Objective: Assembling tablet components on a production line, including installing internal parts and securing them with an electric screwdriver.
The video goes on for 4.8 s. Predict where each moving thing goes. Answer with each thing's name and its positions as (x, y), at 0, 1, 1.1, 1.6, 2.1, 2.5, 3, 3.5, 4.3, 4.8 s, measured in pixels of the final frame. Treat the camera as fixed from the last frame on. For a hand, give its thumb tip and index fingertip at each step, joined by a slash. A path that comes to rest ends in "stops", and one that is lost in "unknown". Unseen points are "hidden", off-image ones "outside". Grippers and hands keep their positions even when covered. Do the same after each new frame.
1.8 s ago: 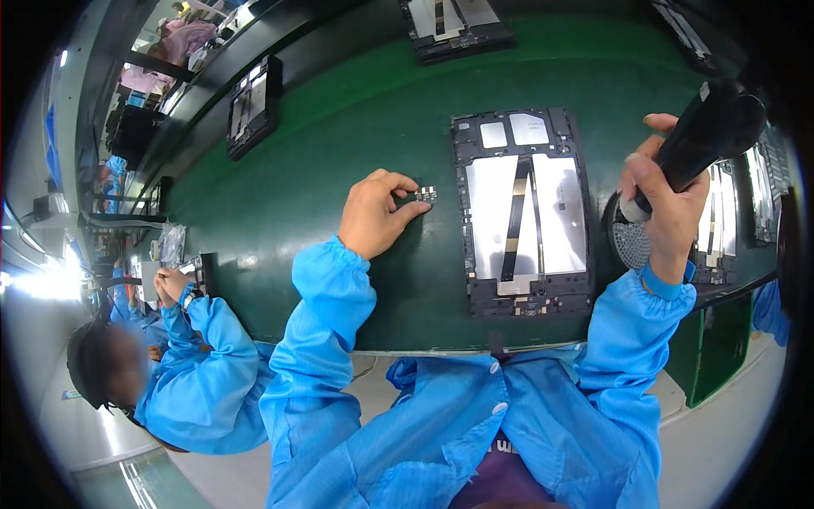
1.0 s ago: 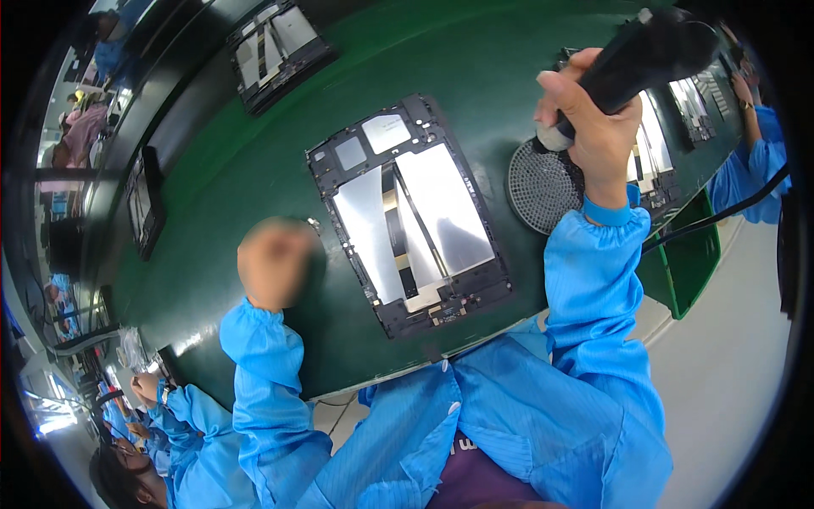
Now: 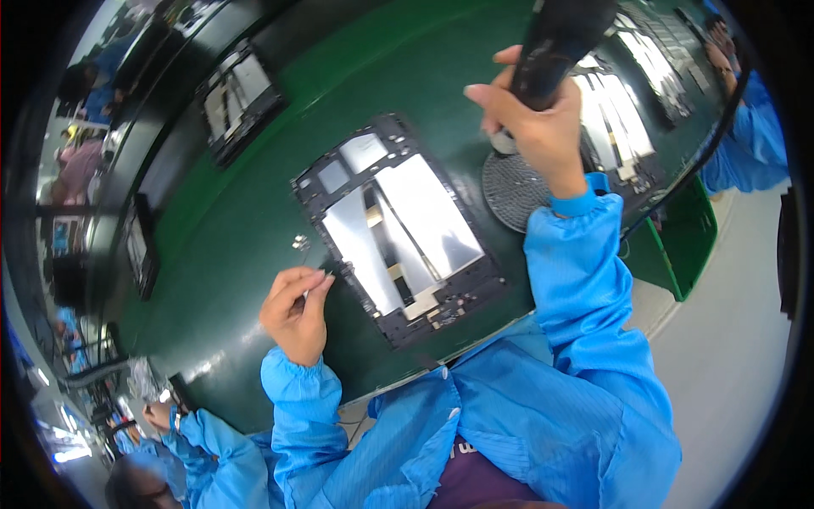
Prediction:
black electric screwdriver: (553, 53) (426, 165) (328, 151) (279, 145) (293, 154) (494, 85) (593, 62) (579, 56) (274, 155) (289, 144)
small metal bracket: (327, 274) (331, 236) (331, 238) (334, 238) (338, 238) (341, 238) (341, 238) (341, 238) hidden hidden
left hand: (329, 279)/(317, 270) (342, 221)/(312, 189) (343, 220)/(307, 165) (347, 219)/(325, 154) (352, 206)/(321, 147) (349, 220)/(321, 154) (352, 238)/(314, 171) (326, 221)/(308, 170) (342, 220)/(322, 179) (346, 218)/(324, 173)
right hand: (478, 92)/(496, 60) (358, 200)/(360, 104) (279, 222)/(275, 148) (254, 219)/(250, 174) (270, 227)/(259, 193) (404, 108)/(417, 7) (519, 77)/(538, 50) (499, 83)/(519, 61) (257, 220)/(255, 174) (274, 216)/(259, 176)

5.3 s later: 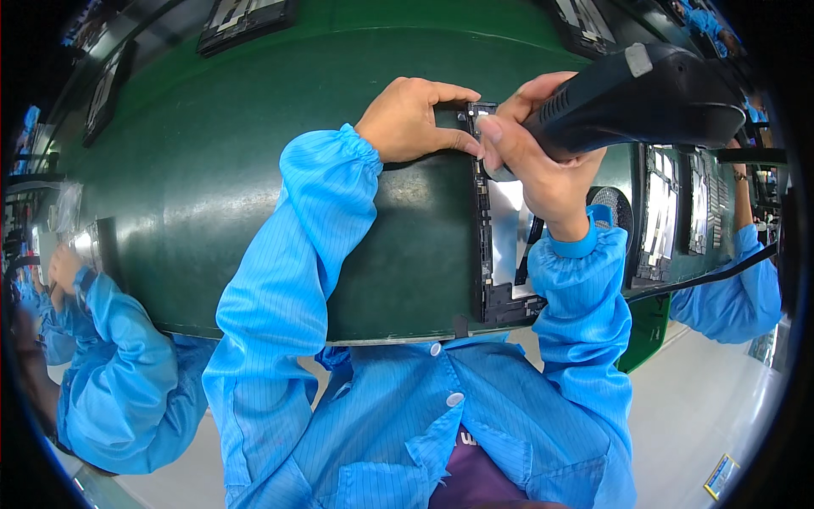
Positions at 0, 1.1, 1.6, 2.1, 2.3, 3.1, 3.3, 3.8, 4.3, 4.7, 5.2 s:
black electric screwdriver: (608, 108) (687, 188) (666, 183) (544, 170) (541, 168) (584, 118) (604, 109) (627, 144) (633, 153) (641, 150) (646, 151)
open tablet on black fixture: (529, 214) (521, 214) (419, 17) outside stops
open tablet on black fixture: (582, 23) (582, 23) (582, 23) (582, 23) (579, 15) (511, 59) (472, 142) (471, 174) stops
small metal bracket: hidden (341, 141) (341, 141) (341, 141) (341, 141) (341, 141) (341, 141) (341, 141) (341, 141) (341, 141) (388, 149)
left hand: (478, 152)/(470, 101) (484, 286)/(497, 268) (432, 84)/(436, 55) (493, 49)/(480, 13) (519, 55)/(512, 10) (423, 131)/(450, 88) (410, 239)/(429, 189) (409, 262)/(397, 223) (364, 155)/(344, 136) (377, 142)/(358, 119) (383, 154)/(372, 144)
right hand: (482, 124)/(518, 80) (671, 153)/(690, 120) (597, 160)/(621, 140) (528, 196)/(546, 160) (533, 213)/(543, 159) (572, 149)/(586, 127) (581, 137)/(599, 122) (579, 139)/(598, 121) (584, 148)/(602, 132) stops

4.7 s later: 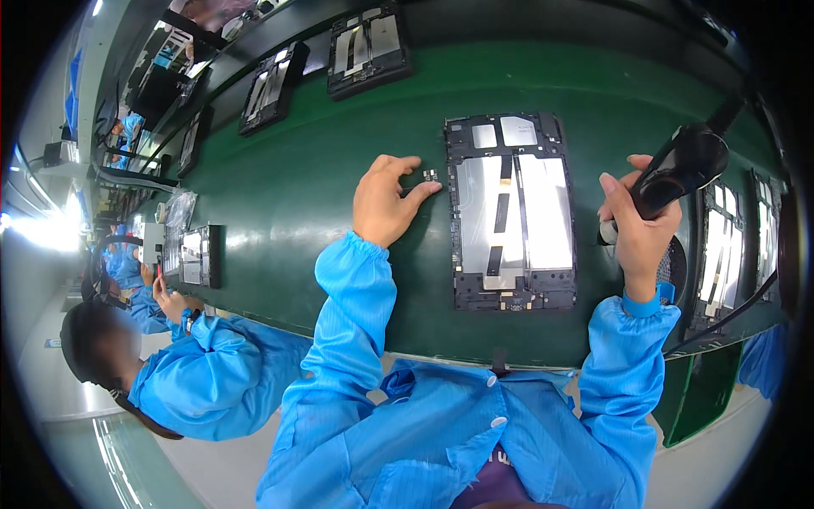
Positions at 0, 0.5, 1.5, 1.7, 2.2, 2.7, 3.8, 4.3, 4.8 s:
black electric screwdriver: (670, 176) (675, 175) (706, 178) (738, 219) (728, 211) (714, 194) (724, 220) (636, 159) (592, 135)
small metal bracket: (432, 177) (439, 193) (531, 227) (533, 234) (534, 232) (477, 189) (482, 192) (524, 221) (527, 217)
left hand: (433, 187)/(418, 167) (438, 197)/(430, 189) (516, 222)/(522, 217) (519, 233)/(527, 228) (524, 234)/(525, 225) (467, 189)/(464, 182) (478, 195)/(469, 171) (520, 221)/(519, 149) (524, 217)/(524, 149)
right hand: (609, 178)/(629, 158) (608, 179)/(631, 160) (648, 167)/(674, 148) (679, 196)/(695, 186) (670, 197)/(687, 189) (651, 187)/(670, 176) (673, 199)/(693, 178) (533, 171)/(557, 118) (506, 165)/(526, 118)

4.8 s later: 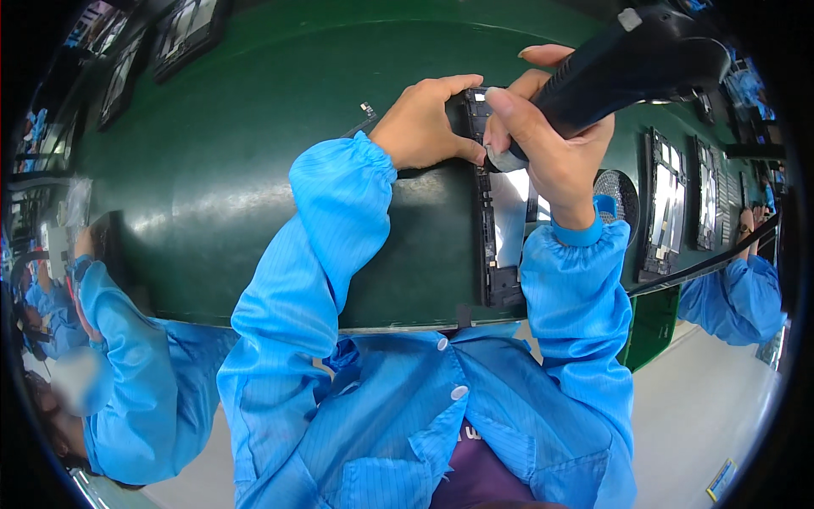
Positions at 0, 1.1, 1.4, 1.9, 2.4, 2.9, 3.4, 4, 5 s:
black electric screwdriver: (598, 79) (698, 196) (690, 181) (684, 169) (713, 190) (597, 74) (594, 71) (591, 78) (681, 171)
left hand: (476, 161)/(473, 90) (463, 161)/(461, 86) (462, 158)/(459, 83) (464, 159)/(459, 82) (465, 142)/(458, 83) (484, 141)/(472, 84) (484, 141)/(473, 86) (480, 140)/(473, 86) (515, 309)/(531, 290)
right hand: (491, 96)/(520, 50) (722, 231)/(690, 147) (711, 215)/(673, 136) (700, 198)/(654, 128) (735, 240)/(699, 135) (659, 101)/(535, 26) (650, 102)/(532, 30) (634, 128)/(506, 48) (726, 231)/(672, 115)

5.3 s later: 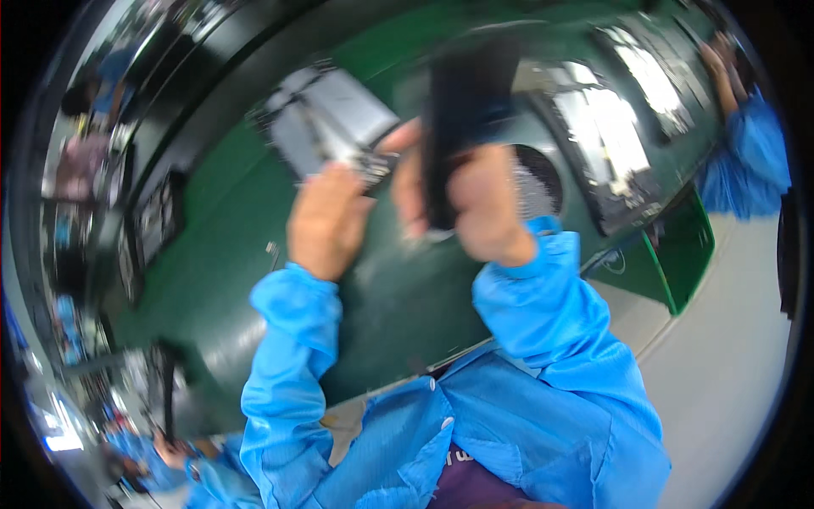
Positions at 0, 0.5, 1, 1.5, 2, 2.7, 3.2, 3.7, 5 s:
black electric screwdriver: (455, 127) (335, 340) (494, 396) (515, 348) (513, 280) (612, 148) (589, 82) (570, 77) (587, 90)
open tablet on black fixture: (328, 125) (231, 110) stops
open tablet on black fixture: (598, 140) (598, 140) (584, 126) (603, 80) (561, 74) (385, 226) (409, 254) (418, 247) (418, 247)
small metal bracket: (271, 248) (271, 248) (271, 248) (271, 248) (271, 248) (271, 248) (271, 248) (271, 248) (301, 250)
left hand: (358, 207)/(354, 182) (534, 154)/(536, 113) (574, 219)/(606, 167) (575, 128)/(599, 96) (519, 99)/(538, 79) (380, 334)/(380, 308) (496, 335)/(479, 288) (505, 312)/(487, 269) (301, 250)/(293, 244)
right hand: (485, 152)/(394, 142) (386, 334)/(356, 371) (570, 365)/(483, 412) (580, 326)/(497, 398) (590, 263)/(481, 356) (562, 310)/(500, 183) (515, 101)/(532, 77) (497, 108)/(511, 81) (519, 108)/(533, 71)

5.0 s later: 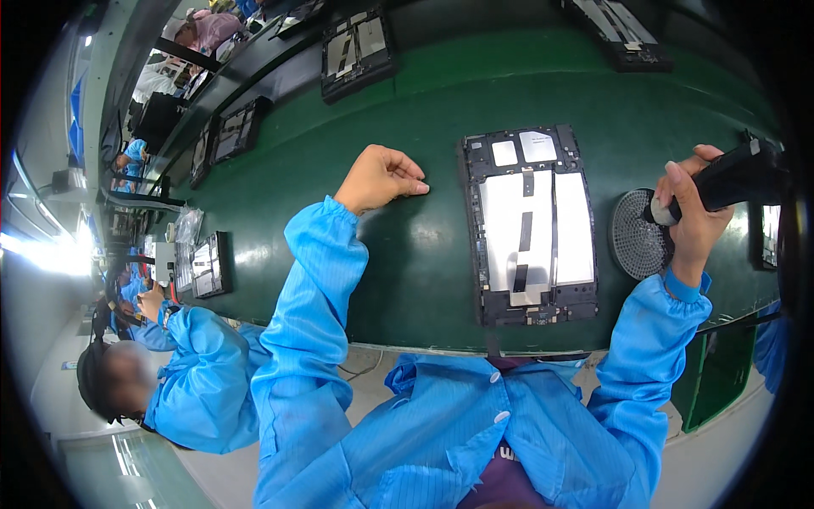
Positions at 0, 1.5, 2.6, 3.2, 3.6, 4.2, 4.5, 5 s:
black electric screwdriver: (725, 181) (511, 123) (515, 123) (725, 173) (716, 170) (723, 177) (667, 177) (672, 199)
small metal bracket: (426, 187) (489, 196) hidden (493, 227) (491, 228) hidden hidden hidden
left hand: (424, 187)/(419, 178) (487, 196)/(487, 190) (477, 183)/(470, 177) (488, 225)/(488, 154) (487, 224)/(489, 164) (510, 217)/(511, 198) (541, 247)/(541, 228) (546, 249)/(551, 236)
right hand: (672, 166)/(692, 142) (456, 148)/(466, 100) (430, 168)/(453, 140) (662, 154)/(681, 144) (655, 157)/(674, 145) (650, 161)/(671, 142) (562, 192)/(598, 141) (581, 211)/(620, 151)

